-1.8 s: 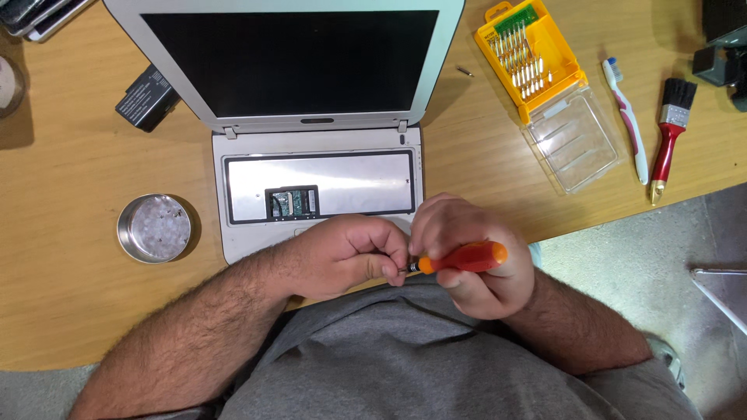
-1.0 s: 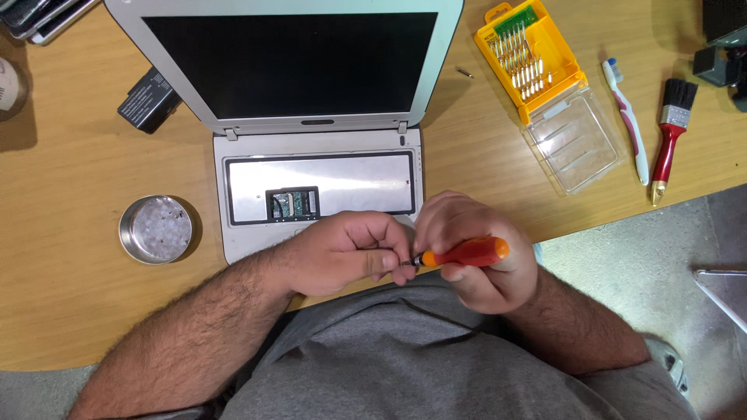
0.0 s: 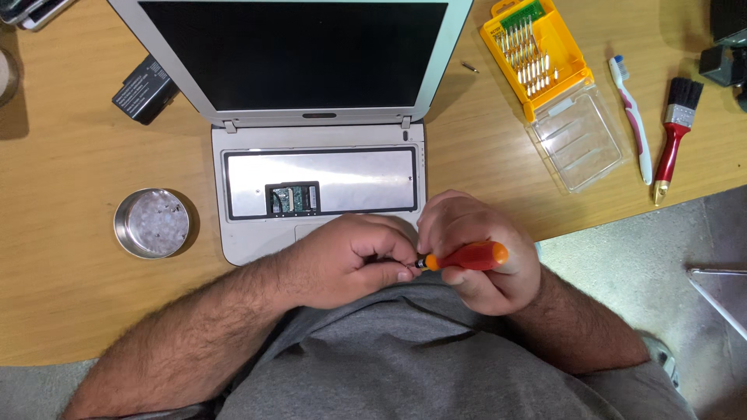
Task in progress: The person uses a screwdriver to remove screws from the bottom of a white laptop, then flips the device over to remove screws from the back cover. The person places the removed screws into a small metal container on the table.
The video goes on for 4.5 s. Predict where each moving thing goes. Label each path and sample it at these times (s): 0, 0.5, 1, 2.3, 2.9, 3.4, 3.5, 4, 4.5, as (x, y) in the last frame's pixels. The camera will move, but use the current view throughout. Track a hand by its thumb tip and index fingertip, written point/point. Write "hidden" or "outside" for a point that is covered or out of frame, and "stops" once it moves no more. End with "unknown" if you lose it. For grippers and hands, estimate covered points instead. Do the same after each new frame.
red and orange screwdriver: (460, 258) (455, 259) (434, 263) (432, 168) (427, 169) stops
left hand: (416, 276)/(416, 270) (418, 275)/(416, 270) (413, 271)/(413, 272) (389, 270)/(400, 200) (389, 269)/(398, 206) (391, 267)/(398, 207) (391, 267)/(397, 209) (391, 267)/(399, 207) (390, 268)/(401, 204)
right hand: (449, 278)/(438, 256) (444, 279)/(432, 259) (415, 276)/(423, 267) (435, 170)/(444, 148) (429, 167)/(437, 152) (418, 172)/(429, 157) (445, 169)/(431, 153) (408, 179)/(449, 179) (441, 165)/(434, 164)

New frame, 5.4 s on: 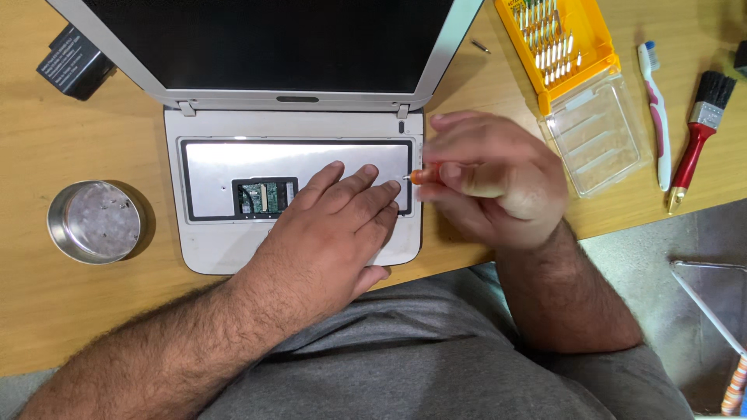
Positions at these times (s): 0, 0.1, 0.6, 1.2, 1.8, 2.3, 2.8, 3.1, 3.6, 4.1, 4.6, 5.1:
red and orange screwdriver: (428, 175) (429, 173) (426, 178) (426, 175) (440, 170) (434, 172) (425, 179) (422, 183) (427, 182) (420, 183) (498, 140) (535, 197)
left hand: (382, 274)/(393, 211) (383, 274)/(393, 211) (379, 277)/(392, 208) (381, 277)/(393, 209) (385, 276)/(395, 209) (381, 279)/(396, 209) (382, 279)/(397, 207) (381, 280)/(398, 206) (382, 279)/(397, 206) (384, 279)/(399, 208) (396, 278)/(404, 211) (235, 251)/(199, 194)
right hand: (414, 193)/(451, 185) (406, 187)/(459, 182) (450, 167)/(467, 197) (427, 179)/(452, 183) (411, 180)/(459, 172) (412, 179)/(450, 175) (414, 184)/(436, 183) (410, 191)/(434, 191) (416, 185)/(457, 194) (405, 194)/(435, 194) (498, 137)/(545, 127) (501, 191)/(521, 186)

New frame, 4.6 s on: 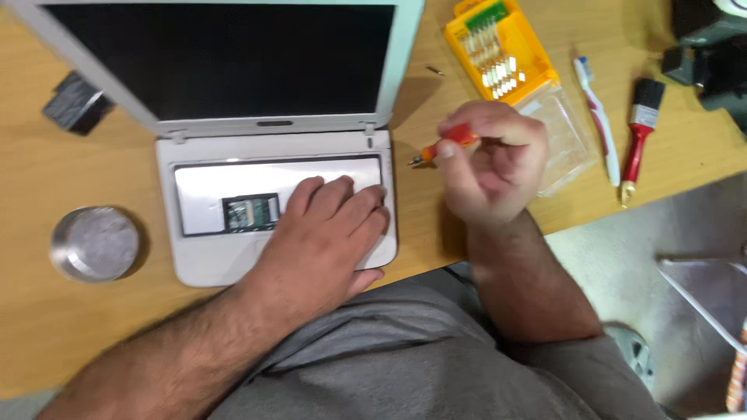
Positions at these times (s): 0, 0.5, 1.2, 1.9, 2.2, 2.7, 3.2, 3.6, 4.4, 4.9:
red and orange screwdriver: (445, 142) (492, 192) (432, 175) (449, 176) (457, 176) stops
small white and dark gray laptop: (277, 157) (277, 157) (277, 157) (268, 211) (281, 218) (284, 213) (312, 251) (295, 259) (305, 222) (291, 198)
small round metal container: (95, 244) (95, 244) (45, 232) (24, 248) stops
left hand: (376, 278)/(377, 214) (224, 255)/(190, 206) (90, 249)/(32, 194) (103, 122)/(60, 27) (196, 292)/(199, 270) (247, 297)/(212, 236) outside/(277, 267) (201, 318)/(162, 236) (231, 306)/(187, 236) (223, 297)/(178, 221)
right hand: (445, 140)/(478, 128) (462, 190)/(477, 184) (424, 184)/(418, 155) (338, 150)/(359, 32) (370, 278)/(359, 251) (373, 301)/(373, 235) outside (336, 334)/(311, 288) (370, 290)/(358, 229) (357, 265)/(344, 207)

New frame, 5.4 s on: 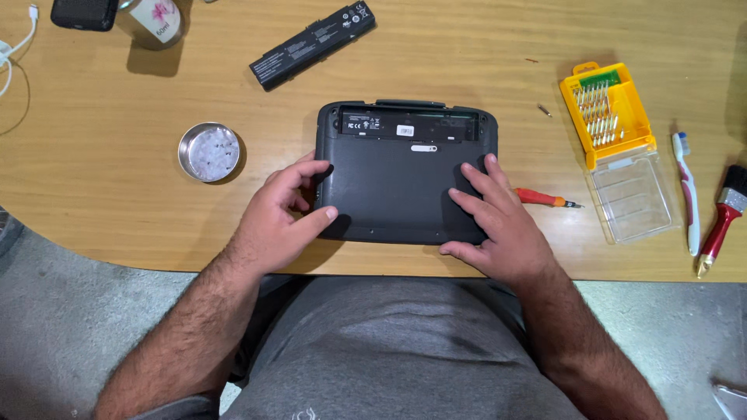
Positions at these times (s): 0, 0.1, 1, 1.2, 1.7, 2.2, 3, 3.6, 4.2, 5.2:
red and orange screwdriver: (544, 198) (544, 198) (523, 196) (525, 195) (545, 200) (493, 126) (464, 138) (466, 146) (473, 159) (473, 165)
small round metal container: (210, 152) (210, 152) (227, 143) (312, 136) (409, 147) stops
left hand: (331, 216)/(323, 167) (332, 217)/(324, 169) (250, 173)/(205, 112) (328, 178)/(310, 98) (403, 190)/(427, 97) (382, 202)/(408, 93) (399, 189)/(410, 127) (418, 159)/(414, 155) (417, 160)/(408, 162) (420, 153)/(414, 158)
right hand: (440, 248)/(450, 191) (440, 248)/(451, 191) (517, 201)/(518, 184) (520, 200)/(521, 187) (514, 190)/(524, 189) (512, 129)/(490, 112) (476, 141)/(463, 126) (489, 150)/(470, 135) (493, 172)/(477, 148) (481, 182)/(478, 146)

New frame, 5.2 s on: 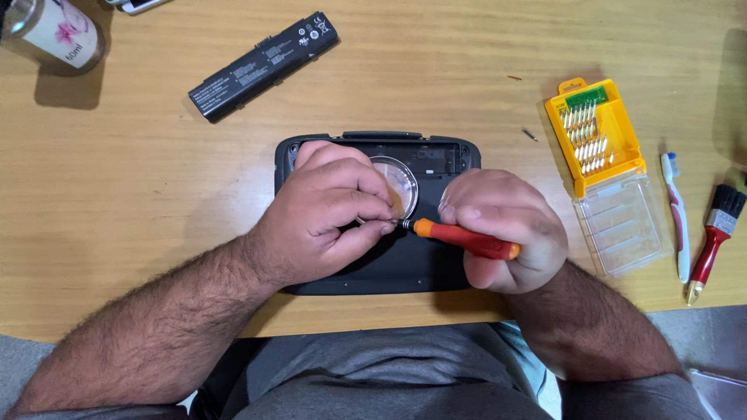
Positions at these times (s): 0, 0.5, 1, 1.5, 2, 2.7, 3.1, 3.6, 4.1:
red and orange screwdriver: (460, 237) (500, 244) (564, 287) (537, 290) (520, 286) (512, 287) (510, 288) (510, 289) (504, 285)
left hand: (396, 214)/(390, 223) (374, 256)/(385, 186) (350, 169)/(354, 133) (349, 167)/(351, 143) (350, 169)/(353, 149) (352, 167)/(354, 151) stops
right hand: (471, 264)/(465, 217) (495, 277)/(564, 245) (575, 307)/(620, 297) (527, 318)/(564, 299) (510, 309)/(537, 291) (506, 310)/(531, 292) (501, 309)/(528, 290) (499, 313)/(524, 294) (490, 303)/(518, 286)

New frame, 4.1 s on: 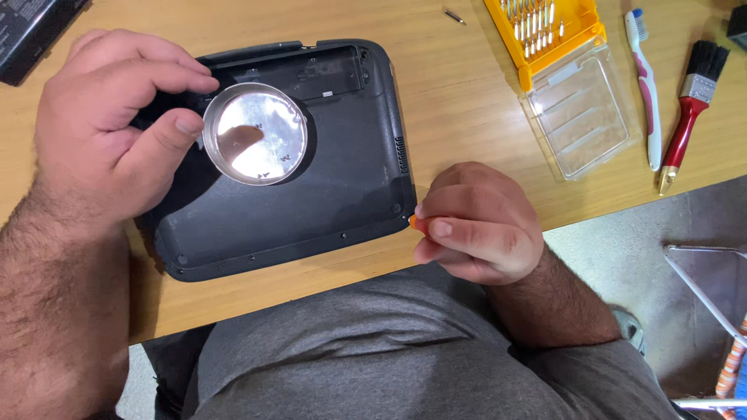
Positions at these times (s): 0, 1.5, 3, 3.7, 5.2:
red and orange screwdriver: (424, 225) (421, 232) (427, 223) (409, 234) (400, 241)
right hand: (415, 249)/(435, 225) (405, 261)/(441, 245) (406, 244)/(445, 220) (424, 241)/(415, 234) (407, 243)/(406, 246)

